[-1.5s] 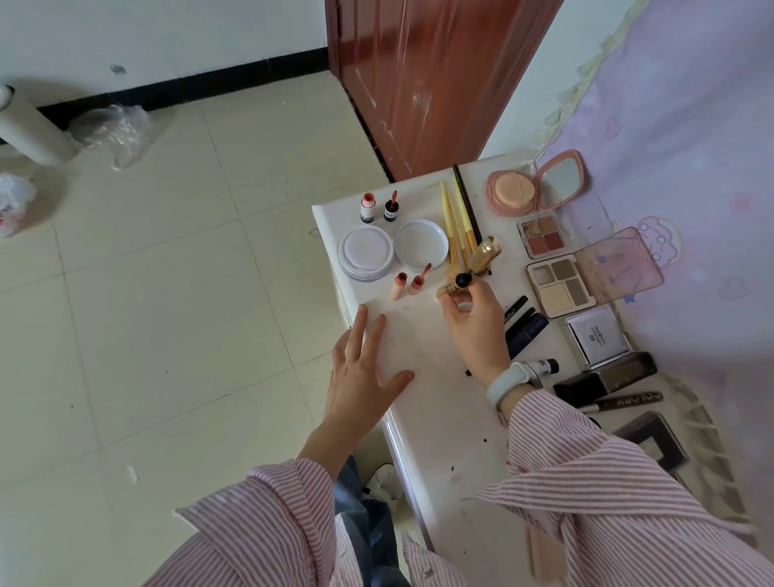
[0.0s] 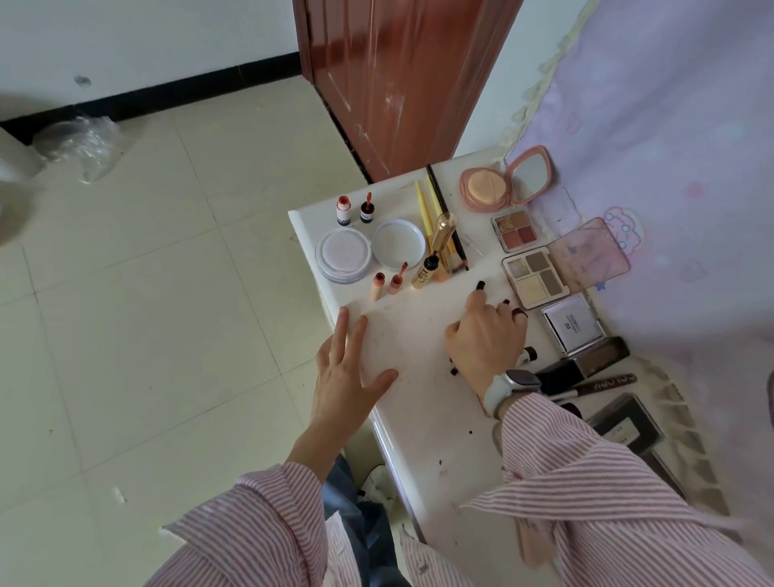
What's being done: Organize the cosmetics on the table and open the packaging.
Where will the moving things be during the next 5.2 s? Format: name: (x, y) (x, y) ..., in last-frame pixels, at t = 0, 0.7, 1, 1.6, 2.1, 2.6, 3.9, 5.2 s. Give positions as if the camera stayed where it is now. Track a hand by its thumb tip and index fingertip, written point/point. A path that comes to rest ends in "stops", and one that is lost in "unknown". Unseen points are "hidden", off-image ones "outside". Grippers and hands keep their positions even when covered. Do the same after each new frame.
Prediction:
black eyebrow pencil: (503, 306) (440, 401) (412, 392) (409, 386) (379, 364) (403, 347) (405, 334) (405, 334)
black eyebrow pencil cap: hidden (474, 396) (448, 382) (449, 367) (441, 336) (416, 292) stops
thin black eyeliner pen: (476, 294) (476, 294) (476, 294) (476, 294) (476, 294) (475, 348) (418, 383) (412, 346)
slim black eyeliner cap: hidden hidden hidden hidden hidden hidden (441, 380) (435, 348)
left hand: (396, 368)/(361, 312) (435, 399)/(420, 404) (399, 388)/(375, 414) (399, 375)/(372, 413) (357, 369)/(365, 367) (387, 354)/(386, 345) (394, 363)/(388, 394) (385, 361)/(372, 349)
right hand: (463, 317)/(476, 303) (455, 378)/(456, 392) (456, 348)/(445, 368) (463, 345)/(448, 345) (452, 343)/(447, 328) (473, 336)/(461, 324) (430, 377)/(425, 372) (447, 392)/(429, 384)

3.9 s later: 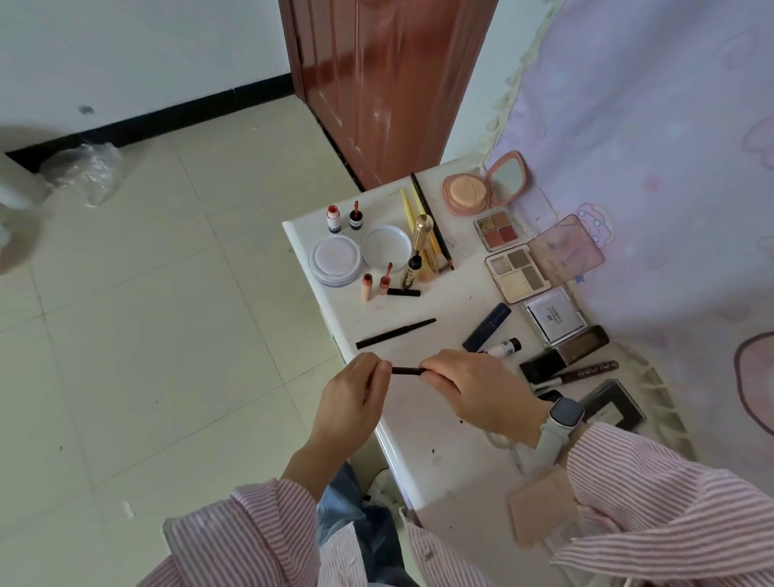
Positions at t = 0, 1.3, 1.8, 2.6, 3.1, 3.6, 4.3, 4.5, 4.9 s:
thin black eyeliner pen: (403, 370) (402, 342) stops
slim black eyeliner cap: (431, 373) (425, 344) stops
navy lipstick base: (475, 341) (475, 341) (481, 332) (488, 317) (448, 419) (410, 391) (403, 372) (404, 372) (409, 375)
navy lipstick cap: (497, 316) (497, 316) (506, 318) (519, 322) (476, 406) (510, 355) (433, 363) stops
left hand: (384, 358)/(379, 386) (377, 358)/(365, 348) (401, 414)/(393, 386) (406, 406)/(401, 387) (465, 408)/(458, 394) (418, 395)/(417, 373) (410, 379)/(401, 354) (413, 381)/(398, 352) (408, 400)/(383, 367)
right hand: (417, 369)/(414, 366) (436, 384)/(420, 378) (466, 341)/(468, 324) (507, 324)/(503, 313) (464, 394)/(463, 387) (515, 356)/(509, 343) (433, 369)/(429, 352) (436, 373)/(429, 341) (503, 354)/(487, 333)

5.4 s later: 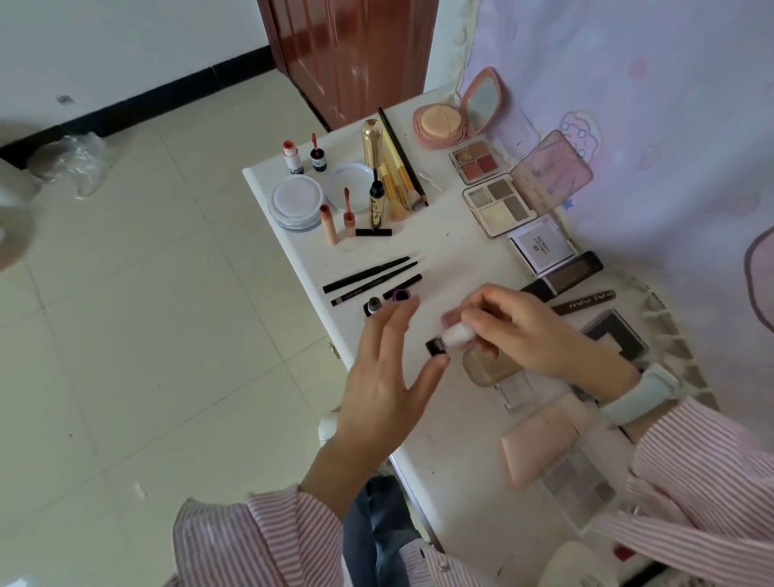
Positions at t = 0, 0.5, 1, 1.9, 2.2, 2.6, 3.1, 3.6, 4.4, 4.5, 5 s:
white lip tint tube: (447, 340) (446, 338) (457, 294) (446, 213) (451, 210) (438, 210) stops
black and white lip tint applicator cap: (486, 303) (479, 323) (491, 286) (562, 213) (523, 213) (483, 198) (458, 206) stops
left hand: (445, 346)/(419, 298) (452, 338)/(437, 340) (459, 294)/(449, 289) (451, 208)/(454, 215) (463, 209)/(453, 215) (441, 204)/(440, 207) (441, 207)/(427, 192) (443, 270)/(432, 238) (429, 302)/(461, 315) (430, 299)/(461, 317) (460, 294)/(475, 304)
right hand: (457, 313)/(453, 321) (467, 323)/(462, 319) (489, 272)/(476, 257) (545, 213)/(543, 205) (515, 219)/(515, 213) (476, 201)/(478, 196) (457, 208)/(463, 187) (467, 296)/(470, 281) (434, 337)/(433, 288) (438, 343)/(428, 297) (475, 335)/(460, 309)

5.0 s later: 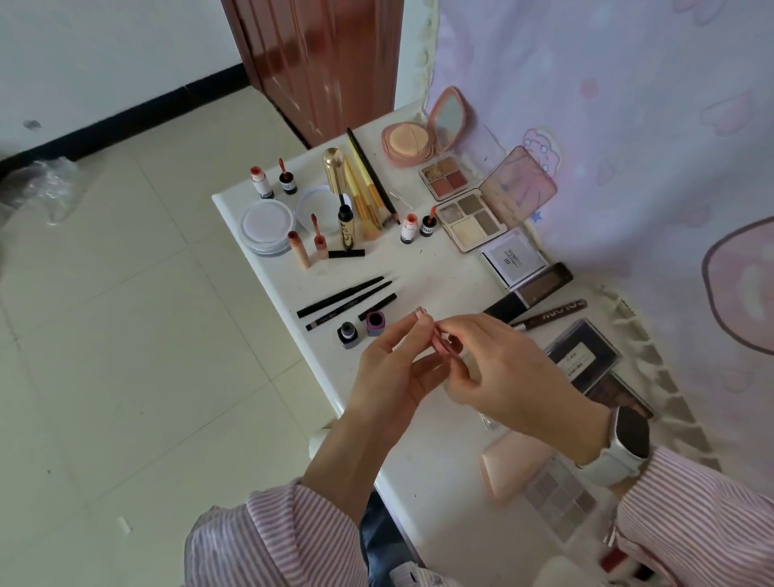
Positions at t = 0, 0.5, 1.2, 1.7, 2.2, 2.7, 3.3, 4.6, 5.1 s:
pink blush palette: (439, 336) (439, 280) (426, 265) stops
silver powder compact: (514, 258) (514, 258) (514, 258) (514, 258) (510, 251) (512, 296) (481, 316) (486, 305) (484, 304)
left hand: (431, 315)/(447, 323) (422, 307)/(433, 303) (460, 350)/(424, 306) (441, 343)/(436, 296) (438, 352)/(435, 330) (461, 295)/(496, 305) (455, 276)/(462, 292) (472, 267)/(480, 276) (476, 269)/(484, 279)
right hand: (447, 357)/(432, 329) (490, 252)/(484, 256) (460, 223)/(464, 240) (513, 231)/(514, 225) (497, 267)/(522, 226) (478, 327)/(520, 242) (483, 322)/(470, 303) (494, 314)/(479, 262) (488, 317)/(481, 272)

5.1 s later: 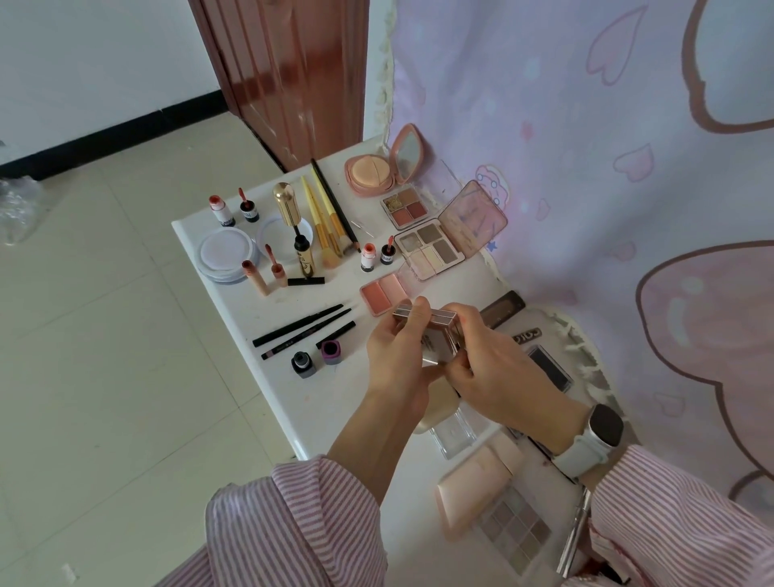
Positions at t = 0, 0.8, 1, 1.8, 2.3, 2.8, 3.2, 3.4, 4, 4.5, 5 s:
silver powder compact: (432, 334) (455, 337) (462, 330) (470, 311) (479, 279) (469, 286) stops
brown foundation bottle: (502, 309) (502, 309) (502, 309) (502, 309) (502, 309) (502, 309) (503, 310) (502, 324) (485, 356) (466, 383) (509, 321)
square black foundation cap: (460, 340) (460, 340) (460, 340) (460, 340) (460, 340) (461, 337) (456, 336) (455, 335) (430, 355) (414, 383) (394, 354)
left hand: (427, 299)/(436, 308) (440, 312)/(469, 318) (425, 303)/(456, 307) (461, 298)/(407, 273) (452, 334)/(439, 299) (455, 340)/(453, 314) (458, 346)/(448, 329) (467, 340)/(457, 320) (462, 356)/(444, 344) (457, 390)/(444, 375) (406, 354)/(400, 320)
right hand: (438, 346)/(431, 302) (482, 302)/(480, 322) (497, 287)/(492, 304) (518, 270)/(508, 289) (523, 236)/(520, 245) (517, 251)/(519, 244) (525, 307)/(521, 269) (507, 340)/(494, 297) (465, 363)/(454, 338) (456, 383)/(437, 366) (498, 333)/(495, 303)

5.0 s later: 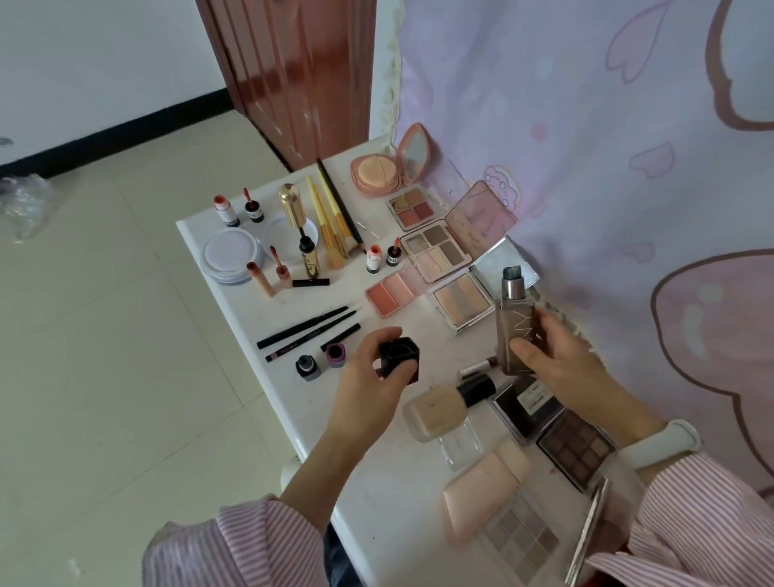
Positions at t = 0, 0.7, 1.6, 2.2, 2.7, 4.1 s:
brown foundation bottle: (516, 327) (432, 301) stops
square black foundation cap: (398, 358) (400, 327) stops
slim brown lip gloss tube: (525, 347) (525, 347) (504, 355) (428, 522) hidden hidden
silver lip gloss applicator cap: (475, 368) hidden (475, 355) (481, 430) outside (429, 519)
left hand: (410, 359)/(405, 324) (405, 336)/(396, 308) (391, 402)/(395, 372) (426, 448)/(421, 432) outside (328, 575)/outside
right hand: (505, 338)/(501, 307) (420, 307)/(439, 297) (494, 348)/(487, 341) (449, 407)/(460, 438) outside (421, 501)/(429, 468)

